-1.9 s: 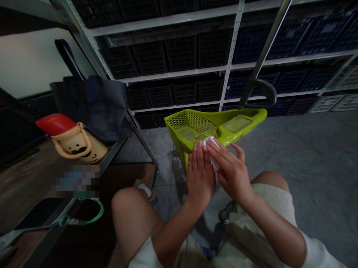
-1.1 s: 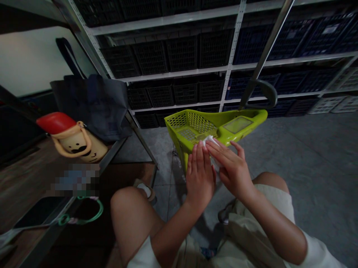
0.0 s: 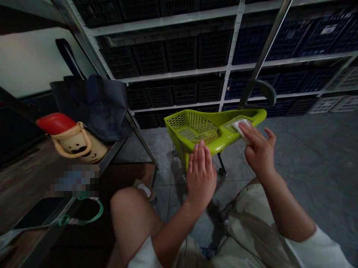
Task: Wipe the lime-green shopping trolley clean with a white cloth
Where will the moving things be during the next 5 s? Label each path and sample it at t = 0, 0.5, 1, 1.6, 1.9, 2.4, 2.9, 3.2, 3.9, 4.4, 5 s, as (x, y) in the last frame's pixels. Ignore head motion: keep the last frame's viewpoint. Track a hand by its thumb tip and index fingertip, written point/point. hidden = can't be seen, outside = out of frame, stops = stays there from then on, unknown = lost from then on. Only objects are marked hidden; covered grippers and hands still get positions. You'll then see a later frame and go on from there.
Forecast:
white cloth: (241, 125) (209, 140) (209, 141) (234, 131) (208, 135) (197, 128) (200, 124) (214, 114) (220, 104) (200, 107) (190, 108)
lime-green shopping trolley: (206, 132) (206, 131) (206, 131) (206, 133) (206, 128) (208, 121) (210, 119) (207, 119) (214, 110) (204, 102) (188, 105)
left hand: (211, 164)/(206, 146) (211, 164)/(206, 146) (210, 164)/(205, 146) (210, 163)/(206, 145) (202, 157)/(199, 138) (196, 146)/(191, 129) (195, 143)/(195, 125) (194, 137)/(193, 121) (200, 123)/(200, 108) (196, 123)/(197, 109) (185, 119)/(189, 111)
right hand: (246, 146)/(234, 126) (225, 162)/(208, 143) (220, 164)/(206, 143) (238, 151)/(228, 130) (223, 153)/(208, 136) (206, 146)/(194, 131) (211, 141)/(200, 125) (218, 131)/(210, 114) (223, 112)/(216, 103) (208, 117)/(200, 106) (196, 120)/(186, 109)

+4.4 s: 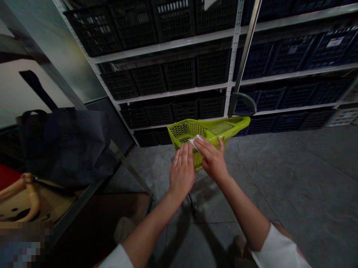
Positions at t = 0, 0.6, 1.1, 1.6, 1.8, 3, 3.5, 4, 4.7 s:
white cloth: (196, 141) (183, 144) (194, 139) (173, 150) (196, 140) (195, 141) (176, 149) (175, 150) (183, 145)
lime-green shopping trolley: (201, 135) (180, 139) (174, 146) (170, 144) (171, 148) (171, 148) (171, 145) (171, 146) (171, 148)
left hand: (191, 162)/(191, 145) (176, 159)/(181, 147) (167, 164)/(174, 154) (164, 173)/(166, 153) (168, 174)/(167, 153) (172, 175)/(167, 154) stops
right hand: (208, 154)/(195, 140) (191, 160)/(177, 146) (203, 152)/(191, 139) (187, 164)/(173, 150) (198, 158)/(188, 142) (200, 159)/(190, 141) (189, 166)/(176, 147) (188, 167)/(174, 149) (193, 164)/(180, 147)

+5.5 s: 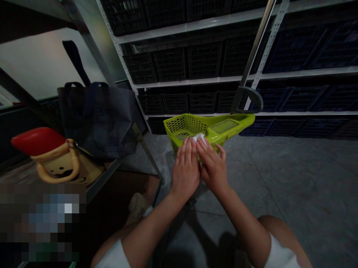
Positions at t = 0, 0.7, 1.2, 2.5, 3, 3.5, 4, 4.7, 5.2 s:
white cloth: (199, 138) (197, 139) (196, 140) (220, 132) (211, 134) (198, 139) (197, 139) (233, 130) (234, 129)
right hand: (209, 158)/(200, 138) (206, 162)/(193, 143) (207, 161)/(195, 142) (224, 153)/(216, 132) (220, 155)/(210, 135) (212, 159)/(202, 140) (208, 161)/(197, 142) (230, 149)/(225, 129) (231, 149)/(225, 129)

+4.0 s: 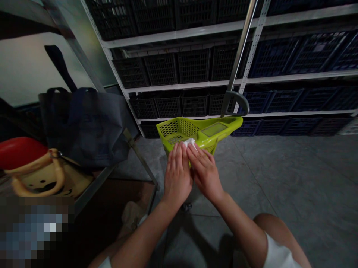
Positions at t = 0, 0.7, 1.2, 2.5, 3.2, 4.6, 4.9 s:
white cloth: (189, 142) (223, 132) (224, 131) (212, 136) (188, 142) (188, 142) (223, 131)
right hand: (201, 163)/(189, 145) (221, 151)/(215, 132) (222, 151)/(216, 132) (216, 154)/(207, 136) (202, 161)/(191, 143) (203, 161)/(191, 144) (222, 150)/(215, 131)

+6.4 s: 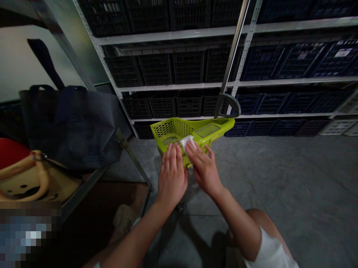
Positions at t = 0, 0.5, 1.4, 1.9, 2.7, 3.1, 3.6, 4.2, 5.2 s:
white cloth: (186, 141) (183, 143) (208, 132) (210, 139) (182, 147) (190, 145) (203, 139) (193, 146) (193, 141)
lime-green shopping trolley: (186, 135) (187, 135) (183, 143) (180, 146) (177, 142) (180, 139) (183, 141) (183, 140) (183, 138)
left hand: (184, 166)/(180, 144) (183, 167)/(178, 145) (171, 170)/(168, 148) (183, 173)/(181, 147) (180, 173)/(176, 149) (187, 167)/(184, 145) (191, 166)/(186, 143) stops
right hand: (200, 159)/(190, 142) (200, 158)/(188, 142) (212, 146)/(202, 134) (216, 149)/(207, 137) (196, 164)/(187, 149) (203, 160)/(196, 147) (207, 155)/(200, 142) (206, 159)/(198, 148) (201, 157)/(193, 142)

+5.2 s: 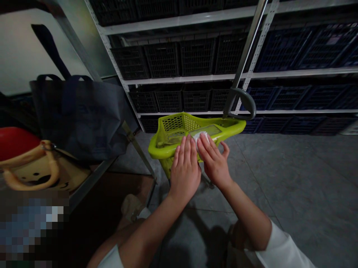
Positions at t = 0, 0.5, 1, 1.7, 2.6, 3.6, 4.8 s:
white cloth: (201, 136) (216, 134) (230, 133) (200, 137) (200, 138) (228, 133) (258, 164)
lime-green shopping trolley: (190, 132) (193, 135) (193, 135) (193, 133) (192, 134) (191, 136) (201, 176)
left hand: (196, 162)/(194, 138) (196, 162)/(195, 138) (197, 162)/(194, 139) (196, 162)/(194, 139) (196, 162)/(194, 139) (196, 162)/(195, 139) (213, 205)/(209, 181)
right hand: (209, 153)/(201, 138) (220, 152)/(214, 134) (227, 149)/(224, 130) (210, 156)/(202, 138) (211, 157)/(201, 140) (227, 150)/(223, 130) (263, 181)/(259, 157)

